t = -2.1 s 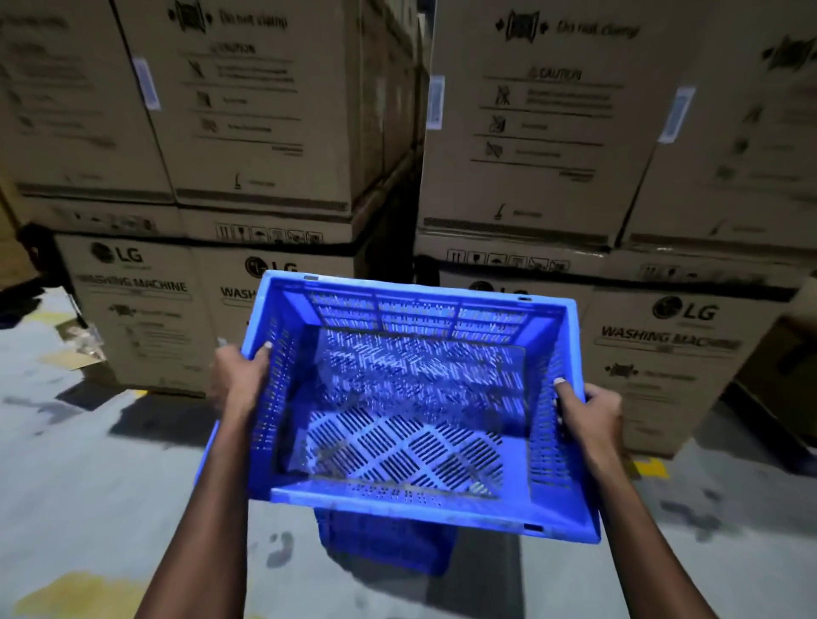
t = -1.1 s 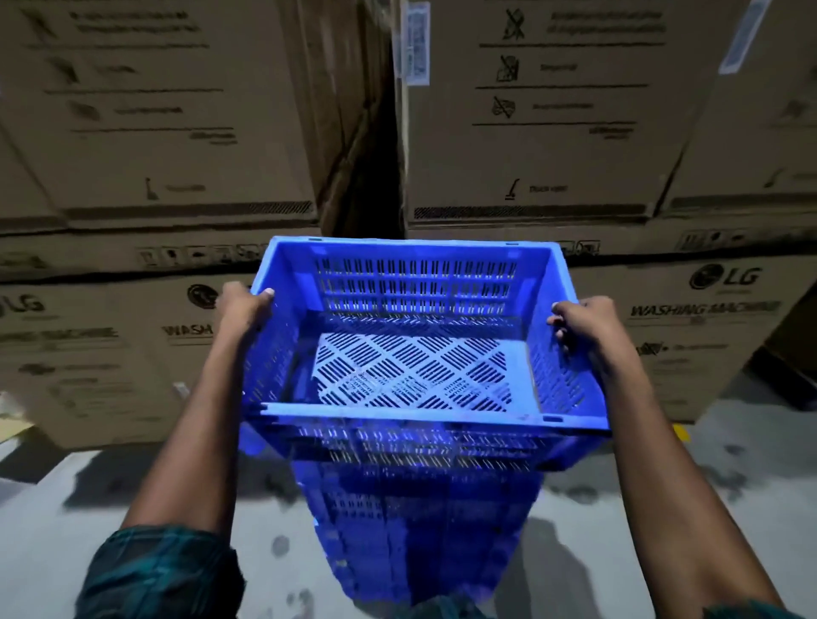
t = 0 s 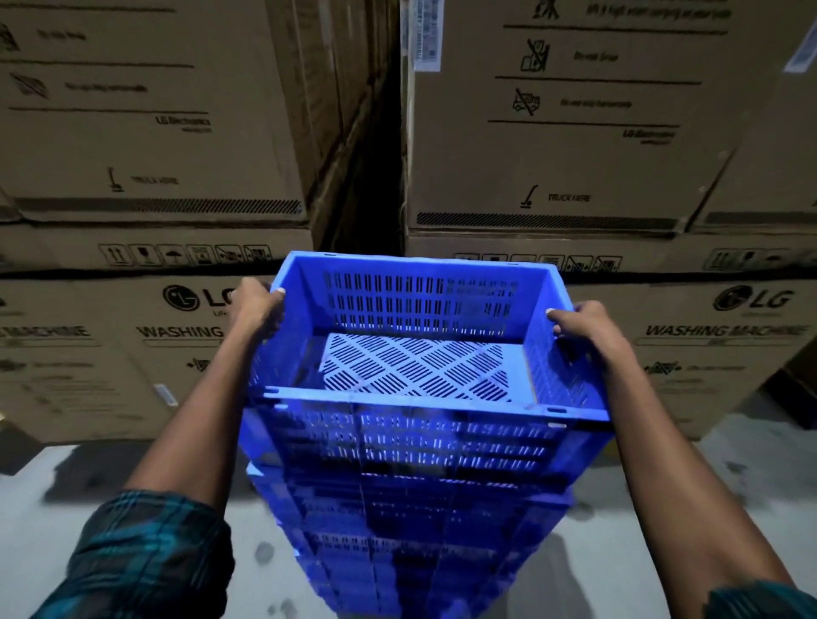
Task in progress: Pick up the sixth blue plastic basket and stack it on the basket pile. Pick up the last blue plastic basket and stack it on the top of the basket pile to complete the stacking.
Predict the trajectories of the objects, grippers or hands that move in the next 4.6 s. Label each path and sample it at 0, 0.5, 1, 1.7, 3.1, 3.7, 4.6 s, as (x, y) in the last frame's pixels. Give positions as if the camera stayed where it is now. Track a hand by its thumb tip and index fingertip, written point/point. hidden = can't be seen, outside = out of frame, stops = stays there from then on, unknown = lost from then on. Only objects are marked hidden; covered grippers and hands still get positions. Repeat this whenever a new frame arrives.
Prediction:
left hand: (277, 291)/(280, 304) (274, 298)/(275, 310) (272, 296)/(271, 312) (278, 287)/(281, 306) (367, 411)/(343, 378) (281, 408)/(303, 386) (549, 588)/(560, 570)
right hand: (549, 314)/(555, 328) (581, 342)/(559, 341) (580, 343)/(557, 345) (570, 334)/(556, 343) (435, 414)/(436, 398) (461, 469)/(457, 436) outside/(687, 608)

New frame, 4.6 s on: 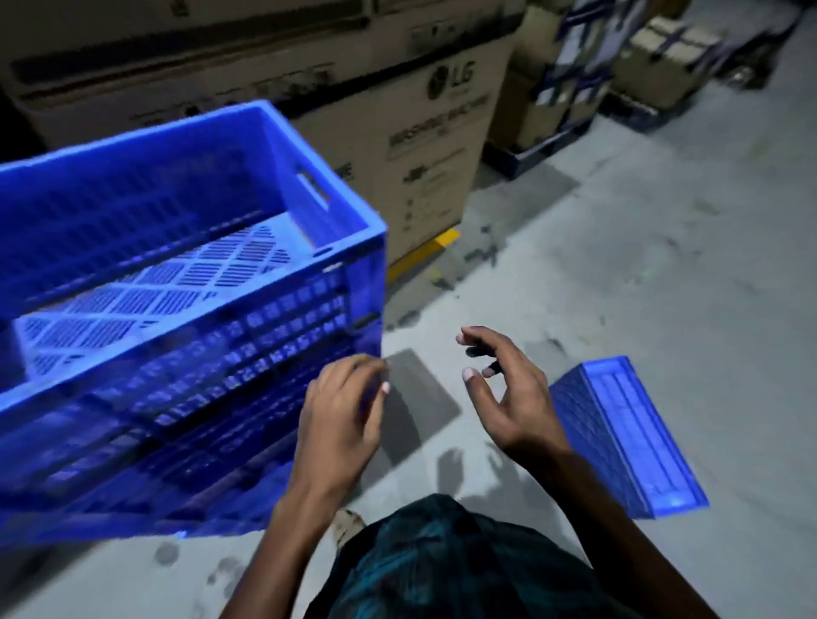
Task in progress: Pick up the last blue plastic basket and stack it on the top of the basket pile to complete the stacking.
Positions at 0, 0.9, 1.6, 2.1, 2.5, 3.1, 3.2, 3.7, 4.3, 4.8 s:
blue plastic basket: (619, 437) (619, 437) (619, 437) (619, 437) (613, 430) (594, 430) (604, 429) (670, 428) (680, 395) (692, 362)
left hand: (382, 389)/(385, 371) (744, 405)/(740, 402) (741, 444)/(733, 436) (685, 465)/(689, 447) (687, 454)/(665, 421) (649, 450)/(626, 452) (648, 443)/(633, 447) (695, 423)/(679, 420) (685, 383)/(679, 378) (659, 339)/(626, 346)
right hand: (471, 372)/(466, 331) (800, 436)/outside (795, 488)/(788, 497) (719, 493)/(700, 497) (693, 493)/(685, 494) (673, 485)/(660, 499) (683, 473)/(668, 488) (763, 451)/(764, 462) (785, 398)/(789, 406) (814, 363)/outside

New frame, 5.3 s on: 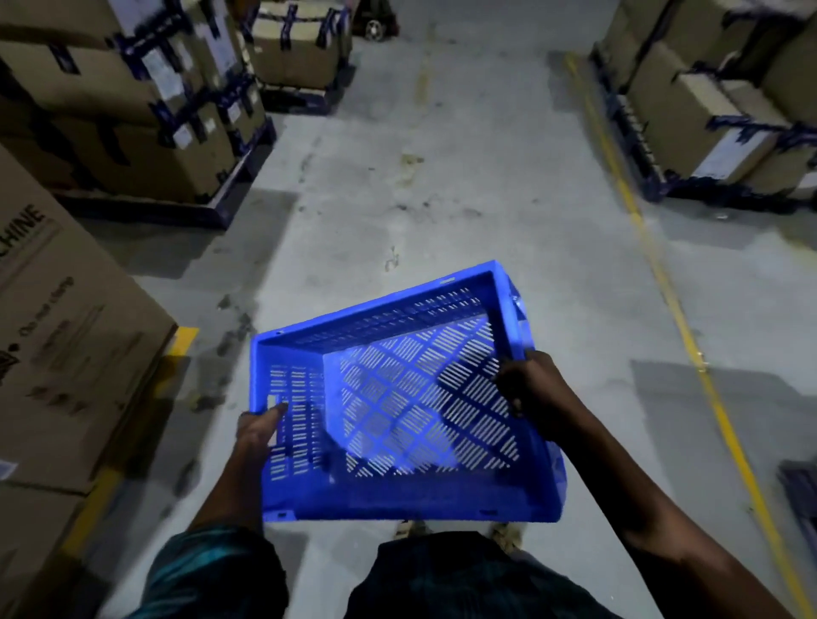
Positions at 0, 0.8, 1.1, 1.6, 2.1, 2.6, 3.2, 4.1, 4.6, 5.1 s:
blue plastic basket: (406, 402) (386, 422) (354, 475) outside outside hidden hidden hidden hidden hidden
left hand: (288, 407)/(276, 423) (217, 455)/(213, 482) (139, 611)/outside outside unknown
right hand: (497, 382)/(511, 377) (488, 350)/(493, 362) (460, 373)/(455, 366) (394, 508)/(392, 518) outside unknown

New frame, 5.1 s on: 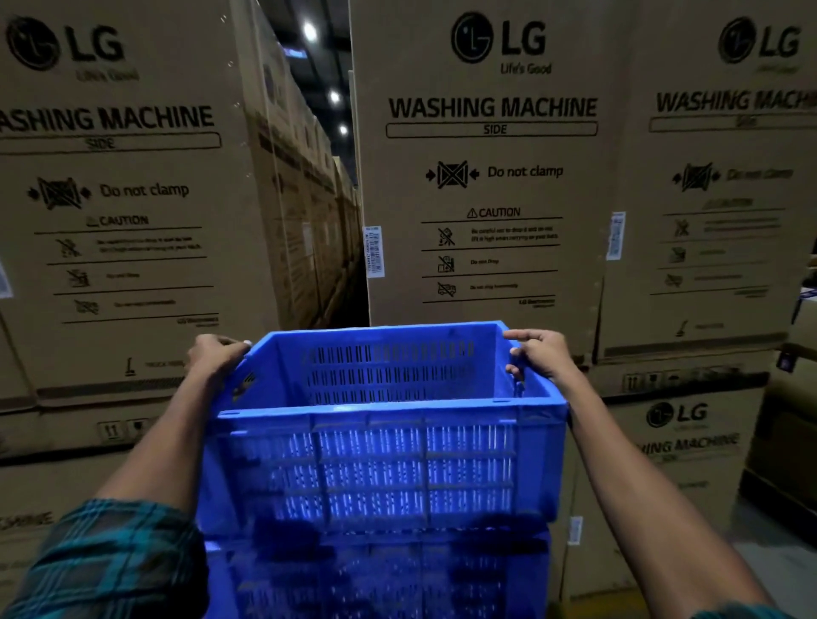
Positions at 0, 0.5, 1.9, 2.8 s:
blue plastic basket: (383, 431) (381, 443) (364, 441) (364, 441)
left hand: (251, 343)/(245, 351) (242, 368)/(238, 369) (345, 444)/(334, 409) (310, 546)/(272, 539)
right hand: (525, 361)/(504, 344) (515, 368)/(499, 362) (436, 440)/(443, 404) (476, 543)/(500, 556)

